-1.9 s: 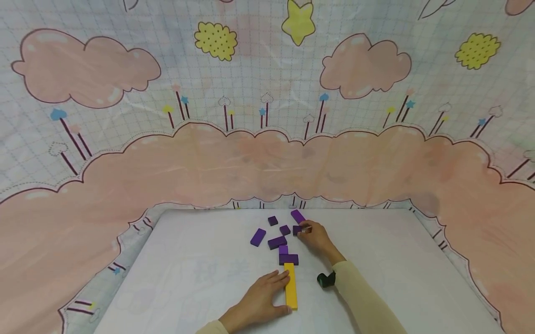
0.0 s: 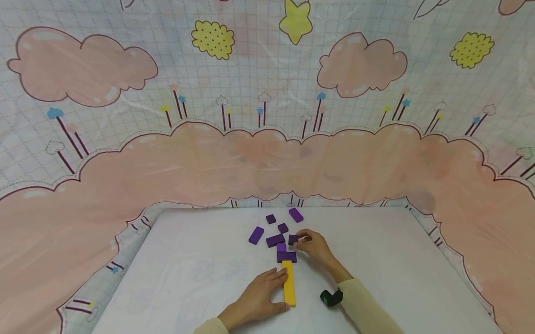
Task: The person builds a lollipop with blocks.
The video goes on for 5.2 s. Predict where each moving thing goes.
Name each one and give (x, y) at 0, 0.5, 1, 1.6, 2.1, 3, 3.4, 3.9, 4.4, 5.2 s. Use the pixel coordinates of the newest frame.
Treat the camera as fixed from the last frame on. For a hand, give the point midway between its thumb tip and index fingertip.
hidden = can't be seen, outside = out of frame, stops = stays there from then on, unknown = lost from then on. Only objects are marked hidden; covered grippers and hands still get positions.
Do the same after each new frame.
right hand: (289, 240) (288, 243) (288, 245) (287, 246) (287, 246) (287, 241) (282, 239) (276, 238) (270, 237) (265, 240)

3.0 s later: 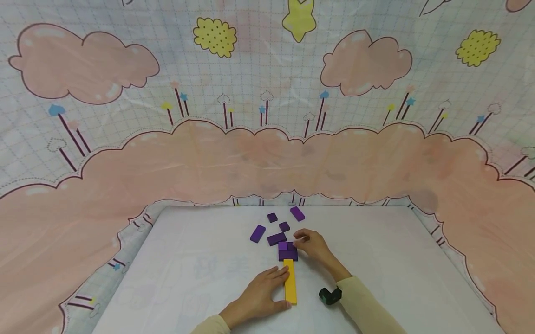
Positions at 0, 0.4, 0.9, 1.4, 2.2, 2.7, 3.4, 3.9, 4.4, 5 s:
dark purple rectangular block: (277, 238) (277, 238) (277, 238) (273, 240) (273, 239) (273, 238) (275, 235) (280, 234) (288, 236) (295, 237)
right hand: (288, 240) (283, 238) (277, 237) (272, 236) (267, 238) (267, 240) (268, 235) (275, 235) (282, 235) (289, 237)

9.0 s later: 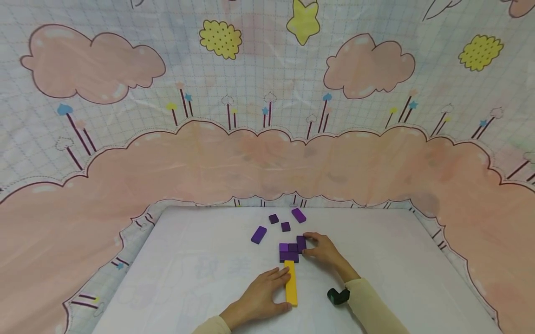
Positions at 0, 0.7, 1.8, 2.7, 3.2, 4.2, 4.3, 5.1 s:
purple rectangular block: (259, 235) (259, 235) (259, 235) (259, 235) (258, 232) (259, 248) (260, 249) (268, 246)
left hand: (286, 290) (282, 278) (250, 237) (250, 233) (253, 232) (255, 248) (256, 248) (265, 247)

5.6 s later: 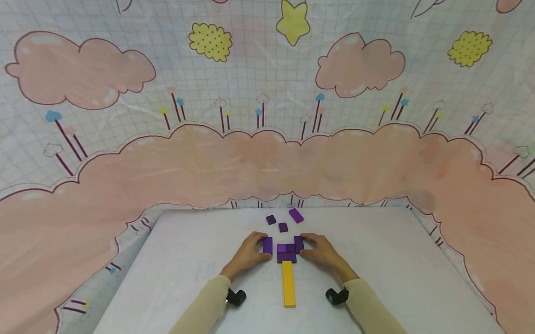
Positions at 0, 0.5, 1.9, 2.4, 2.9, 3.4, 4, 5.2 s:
right hand: (294, 244) (294, 246) (294, 245) (294, 244) (295, 245) (297, 241) (292, 228) (280, 228)

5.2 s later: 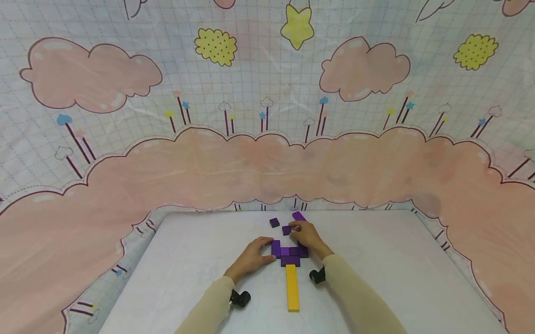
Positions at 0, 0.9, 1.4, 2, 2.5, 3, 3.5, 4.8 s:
small purple square block: (287, 231) (286, 231) (286, 232) (286, 236) (286, 238) (285, 241) stops
right hand: (284, 230) (282, 231) (283, 232) (283, 236) (283, 238) stops

